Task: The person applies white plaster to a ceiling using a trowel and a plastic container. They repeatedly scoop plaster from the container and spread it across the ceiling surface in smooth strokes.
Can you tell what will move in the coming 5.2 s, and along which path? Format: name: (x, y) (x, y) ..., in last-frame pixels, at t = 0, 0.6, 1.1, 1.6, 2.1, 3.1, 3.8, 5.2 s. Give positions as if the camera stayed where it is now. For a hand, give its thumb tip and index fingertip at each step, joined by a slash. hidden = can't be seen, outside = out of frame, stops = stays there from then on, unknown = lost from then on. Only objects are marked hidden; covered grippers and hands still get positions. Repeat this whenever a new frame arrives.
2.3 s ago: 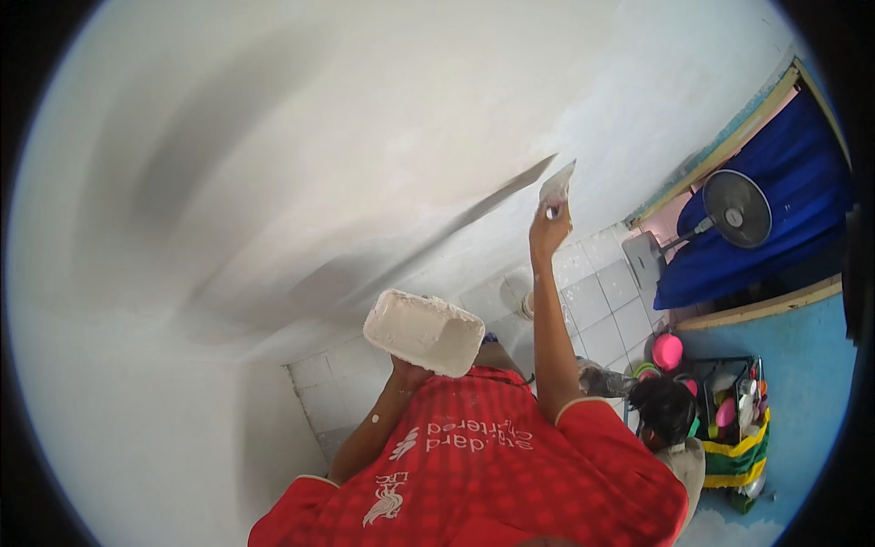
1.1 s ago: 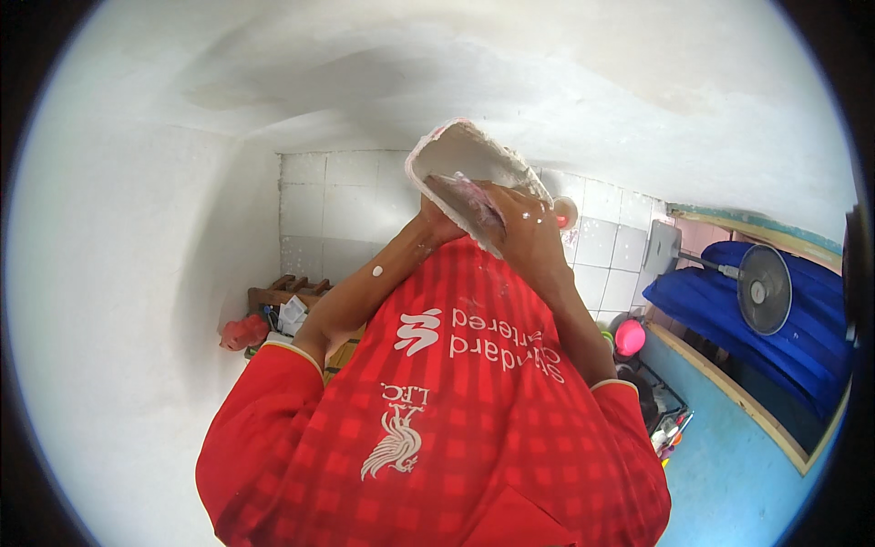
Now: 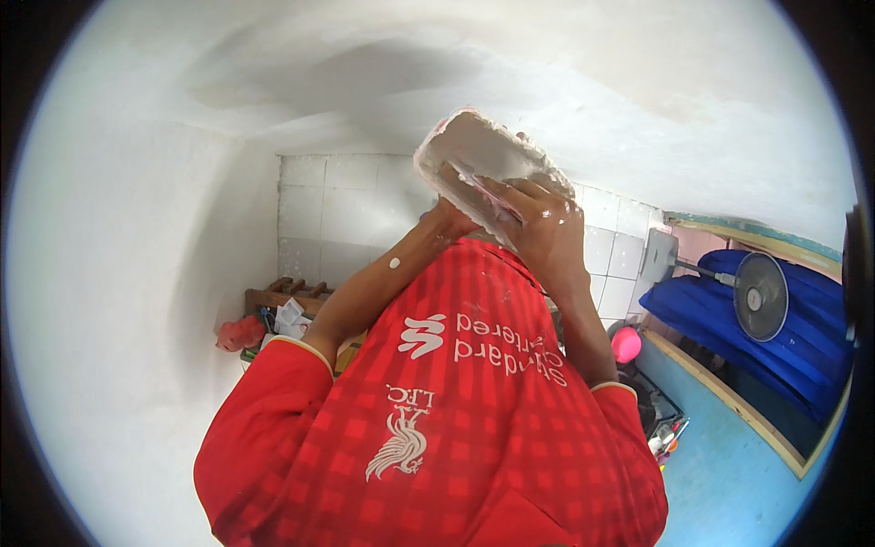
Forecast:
rectangular plastic plaster container: (489, 174) hidden hidden (450, 167) (487, 206) (472, 183) (449, 201) hidden
red plaster-covered trowel: (485, 196) (509, 196) (490, 197) (439, 202) (488, 230) (548, 182) (585, 168) (701, 189)
right hand: (506, 207)/(493, 182) (520, 211)/(515, 187) (507, 209)/(506, 190) (455, 217)/(452, 188) (505, 237)/(507, 220) (574, 224)/(571, 192) (611, 214)/(598, 190) (704, 209)/(696, 195)

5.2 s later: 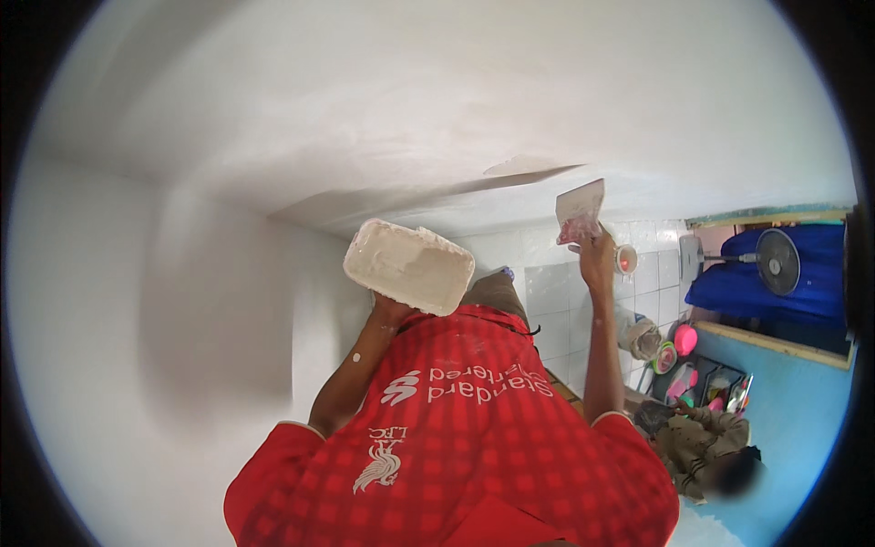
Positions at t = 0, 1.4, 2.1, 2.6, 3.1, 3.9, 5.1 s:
red plaster-covered trowel: (578, 213) (513, 194) (580, 193) (510, 163) (455, 221) (414, 191) (565, 180)
right hand: (584, 229)/(580, 220) (531, 203)/(520, 197) (583, 203)/(577, 194) (501, 176)/(521, 164) (479, 236)/(466, 223) (436, 213)/(436, 185) (591, 180)/(579, 181)

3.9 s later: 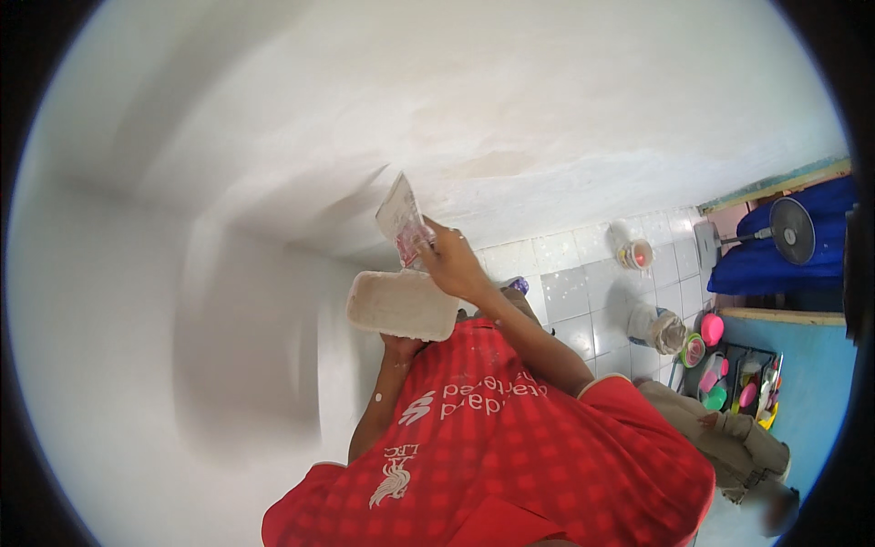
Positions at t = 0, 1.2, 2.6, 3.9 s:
red plaster-covered trowel: (403, 222) (557, 194) (555, 208) (564, 167)
right hand: (424, 241)/(424, 214) (583, 191)/(571, 193) (561, 218)/(550, 215) (584, 174)/(575, 169)

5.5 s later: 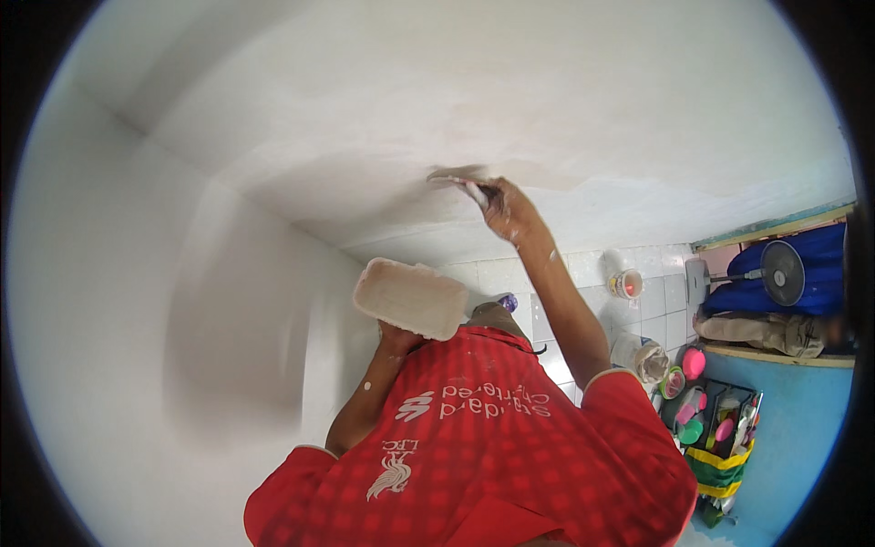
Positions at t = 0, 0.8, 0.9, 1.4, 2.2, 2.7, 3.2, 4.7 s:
rectangular plastic plaster container: (410, 298) (394, 309) (396, 319) (384, 268) (407, 266) (415, 264) (434, 255) (391, 267)
red plaster-covered trowel: (462, 183) (464, 214) (454, 214) (439, 263) (403, 273) (412, 251) (426, 267) (455, 193)
left hand: (436, 303)/(429, 276) (364, 299)/(383, 279) (371, 305)/(389, 286) (362, 259)/(394, 242) (403, 260)/(425, 245) (400, 252)/(434, 240) (406, 244)/(440, 233) (369, 260)/(395, 241)
right hand: (487, 184)/(474, 179) (486, 217)/(468, 219) (474, 208)/(456, 209) (456, 265)/(456, 246) (414, 285)/(408, 266) (426, 259)/(427, 244) (438, 266)/(440, 251) (464, 199)/(459, 198)

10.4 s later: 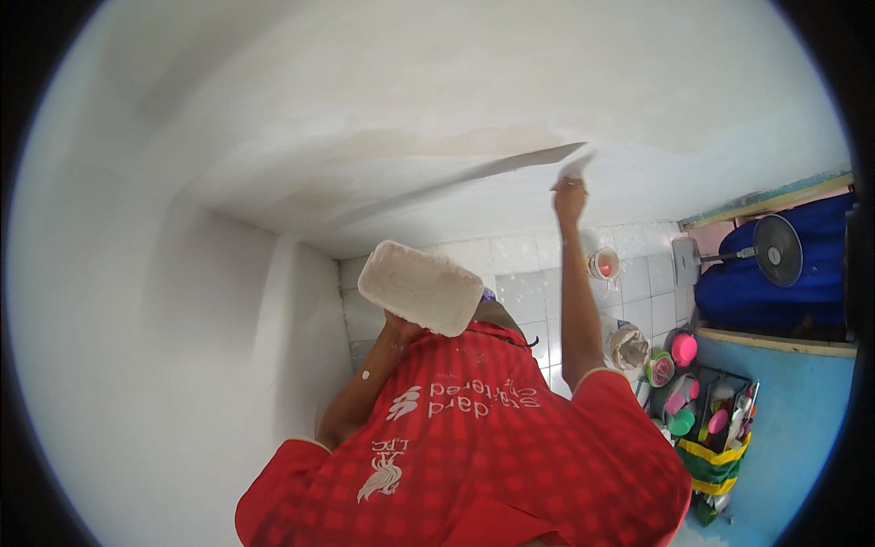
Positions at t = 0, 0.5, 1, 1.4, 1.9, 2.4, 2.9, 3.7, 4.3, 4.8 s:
rectangular plastic plaster container: hidden hidden (394, 291) (392, 297) (412, 287) (375, 292) (360, 299) (365, 292) (378, 285) (384, 281)
red plaster-covered trowel: (574, 170) (522, 177) (440, 217) (470, 264) (487, 231) (425, 179) (416, 233) (359, 300) (379, 287) (378, 290)
right hand: (561, 176)/(563, 178) (509, 189)/(518, 182) (452, 228)/(446, 225) (482, 277)/(479, 269) (493, 241)/(488, 234) (436, 172)/(424, 173) (426, 241)/(420, 243) (369, 305)/(371, 296) (387, 294)/(389, 286) (387, 295)/(391, 289)

